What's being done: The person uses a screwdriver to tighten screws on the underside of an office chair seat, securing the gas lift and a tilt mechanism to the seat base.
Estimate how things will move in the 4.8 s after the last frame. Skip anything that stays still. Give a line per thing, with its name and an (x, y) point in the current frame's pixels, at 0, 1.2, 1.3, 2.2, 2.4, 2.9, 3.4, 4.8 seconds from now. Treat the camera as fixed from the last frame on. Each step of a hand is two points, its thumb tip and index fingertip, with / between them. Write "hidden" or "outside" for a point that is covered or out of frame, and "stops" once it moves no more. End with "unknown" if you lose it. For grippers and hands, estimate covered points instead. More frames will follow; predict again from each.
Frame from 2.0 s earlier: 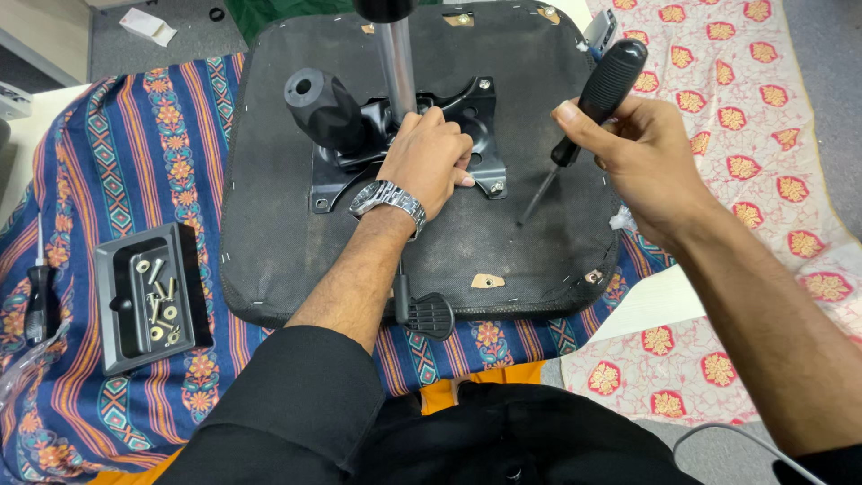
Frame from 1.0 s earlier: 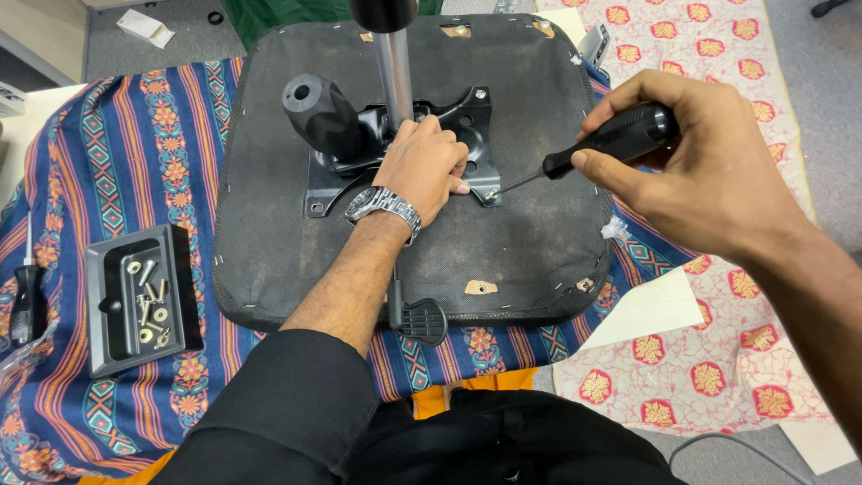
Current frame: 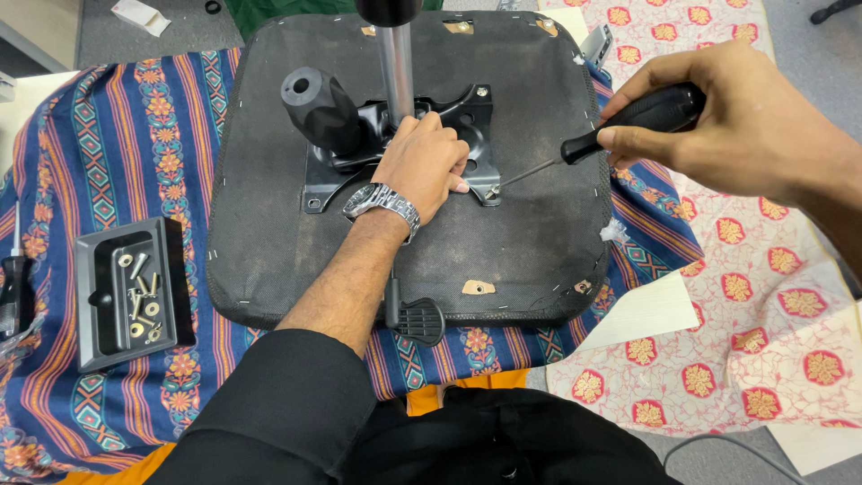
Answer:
black-handled screwdriver: (614, 132) (604, 167) (602, 162) (629, 166) (623, 156) (593, 142) (572, 117) (577, 133)
left hand: (474, 185)/(455, 178) (469, 174)/(456, 175) (470, 176)/(457, 174) (497, 195)/(471, 188) (496, 196)/(472, 188) (493, 197)/(468, 194) (492, 197)/(470, 192) (494, 208)/(482, 192)
right hand: (616, 145)/(617, 125) (591, 174)/(600, 159) (593, 169)/(601, 155) (624, 174)/(630, 160) (613, 178)/(617, 144) (594, 168)/(584, 136) (557, 130)/(582, 94) (569, 130)/(593, 124)

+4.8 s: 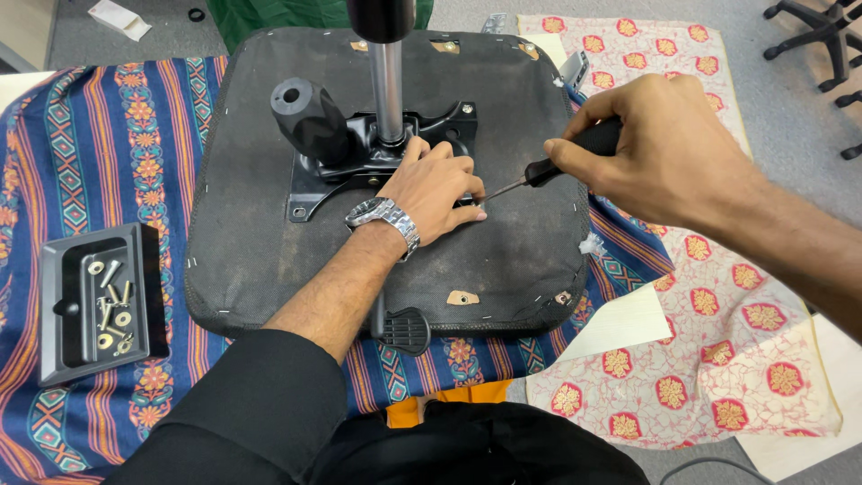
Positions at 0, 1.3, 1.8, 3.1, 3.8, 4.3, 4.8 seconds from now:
black-handled screwdriver: (568, 155) (562, 140) (593, 152) (559, 157) (564, 142) (550, 145) (541, 146)
right hand: (562, 152)/(583, 147) (539, 135)/(591, 148) (588, 172)/(587, 149) (540, 166)/(566, 127) (560, 159)/(587, 128) (540, 169)/(555, 135) (516, 164)/(558, 125)

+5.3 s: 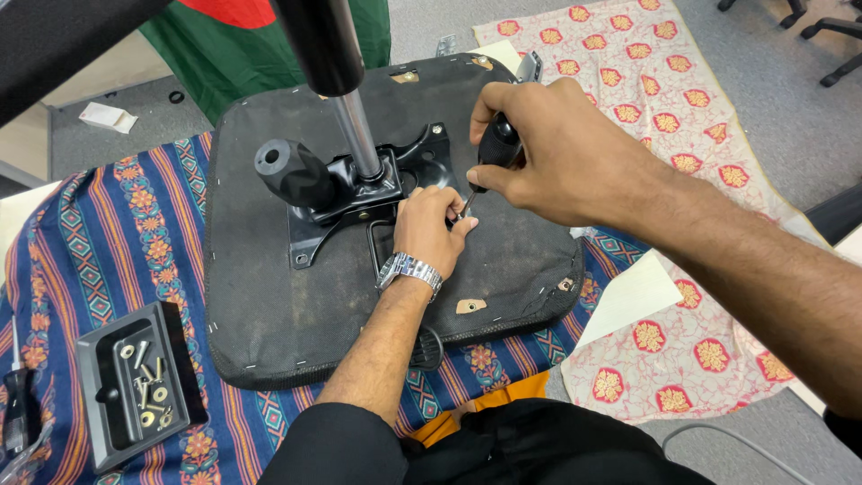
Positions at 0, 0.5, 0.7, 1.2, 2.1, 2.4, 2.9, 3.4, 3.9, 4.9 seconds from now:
black-handled screwdriver: (493, 155) (468, 147) (487, 143) (491, 146) (474, 158) (468, 152) (481, 158) (461, 172) (461, 164) (475, 166)
left hand: (477, 223)/(460, 216) (469, 225)/(457, 221) (468, 224)/(459, 217) (466, 228)/(460, 214) (402, 243)/(390, 226) (390, 256)/(374, 232) stops
right hand: (478, 178)/(489, 139) (449, 163)/(497, 137) (461, 157)/(493, 116) (485, 155)/(495, 117) (466, 178)/(473, 130) (469, 167)/(516, 124) (479, 167)/(520, 125) (450, 184)/(490, 145) (461, 183)/(478, 139) (480, 187)/(503, 138)

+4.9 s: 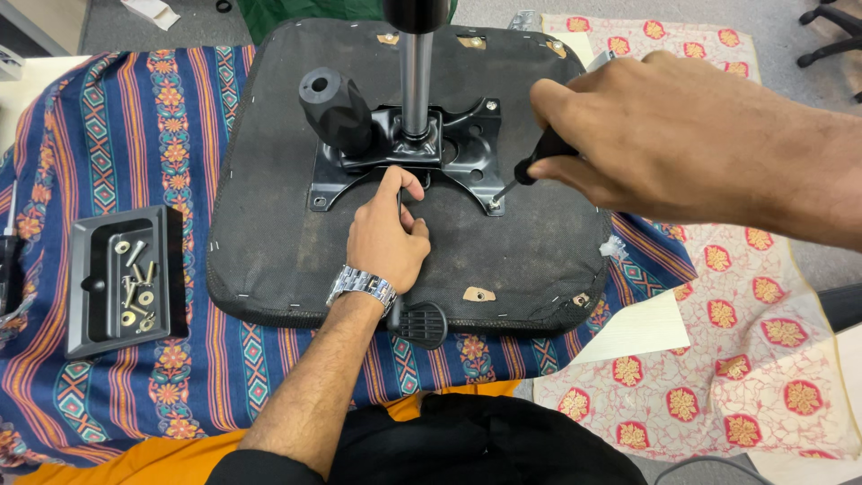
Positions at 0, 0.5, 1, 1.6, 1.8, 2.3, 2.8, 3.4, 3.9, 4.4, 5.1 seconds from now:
black-handled screwdriver: (543, 151) (541, 143) (546, 149) (530, 150) (525, 147) (536, 143) (535, 143) (532, 149) (536, 147) (526, 134) (514, 134)
left hand: (418, 228)/(415, 197) (414, 229)/(413, 199) (415, 228)/(415, 198) (413, 227)/(412, 198) (413, 225)/(413, 196) (409, 226)/(410, 198) (411, 226)/(412, 198) (411, 227)/(412, 198) (414, 227)/(413, 198) (439, 204)/(421, 190) (537, 114)/(519, 95)
right hand: (542, 173)/(580, 129) (539, 147)/(589, 120) (549, 162)/(596, 122) (521, 156)/(582, 115) (516, 164)/(529, 120) (535, 140)/(581, 120) (525, 138)/(560, 114) (526, 173)/(521, 128) (533, 163)/(549, 106) (491, 146)/(521, 142) (502, 174)/(545, 169)

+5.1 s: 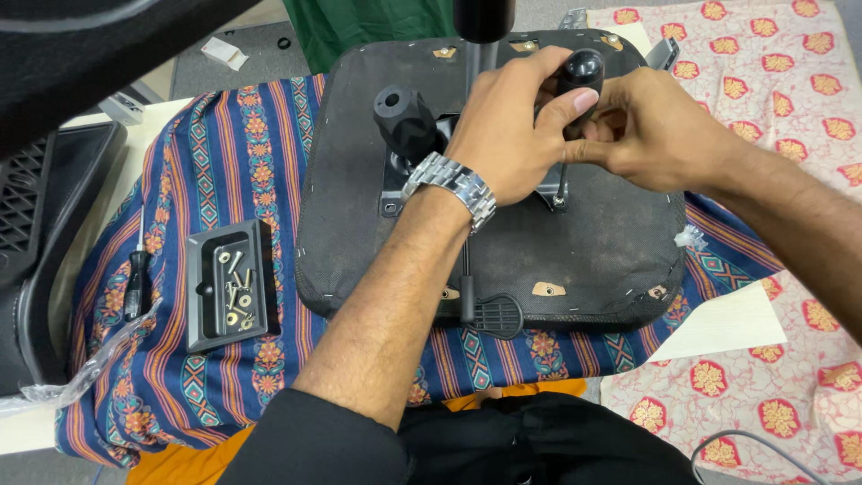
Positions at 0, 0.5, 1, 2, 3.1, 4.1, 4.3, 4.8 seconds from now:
black-handled screwdriver: (574, 117) (565, 118) (568, 124) (599, 127) (587, 119) (588, 118) (588, 111) (578, 123)
left hand: (599, 93)/(578, 77) (594, 94)/(565, 54) (595, 92)/(602, 44) (653, 108)/(636, 57) (607, 93)/(618, 43) (621, 76)/(631, 40) (617, 69)/(629, 35) (600, 81)/(610, 47)
right hand: (562, 159)/(607, 151) (553, 178)/(581, 140) (551, 170)/(579, 144) (580, 164)/(602, 155) (572, 165)/(616, 149) (568, 164)/(579, 138) (567, 158)/(583, 138) (564, 168)/(575, 147)

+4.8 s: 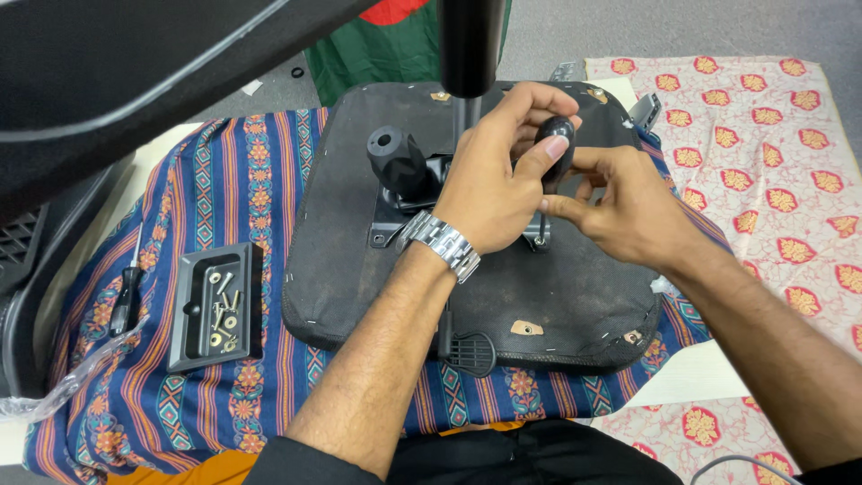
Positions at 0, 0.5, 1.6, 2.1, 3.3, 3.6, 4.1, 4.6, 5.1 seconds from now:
black-handled screwdriver: (551, 170) (557, 161) (575, 175) (568, 175) (567, 179) (557, 172) (551, 172) (568, 167) (581, 168)
left hand: (565, 135)/(575, 106) (573, 130)/(576, 102) (623, 165)/(601, 124) (606, 166)/(597, 127) (587, 154)/(604, 125) (595, 160)/(598, 120) (585, 158)/(584, 117) (601, 160)/(611, 117) (610, 153)/(587, 122)
right hand: (541, 209)/(551, 190) (543, 199)/(547, 168) (560, 215)/(568, 191) (552, 215)/(568, 194) (553, 204)/(581, 201) (550, 195)/(582, 187) (549, 199)/(574, 188) (558, 203)/(580, 184) (557, 202)/(590, 197)

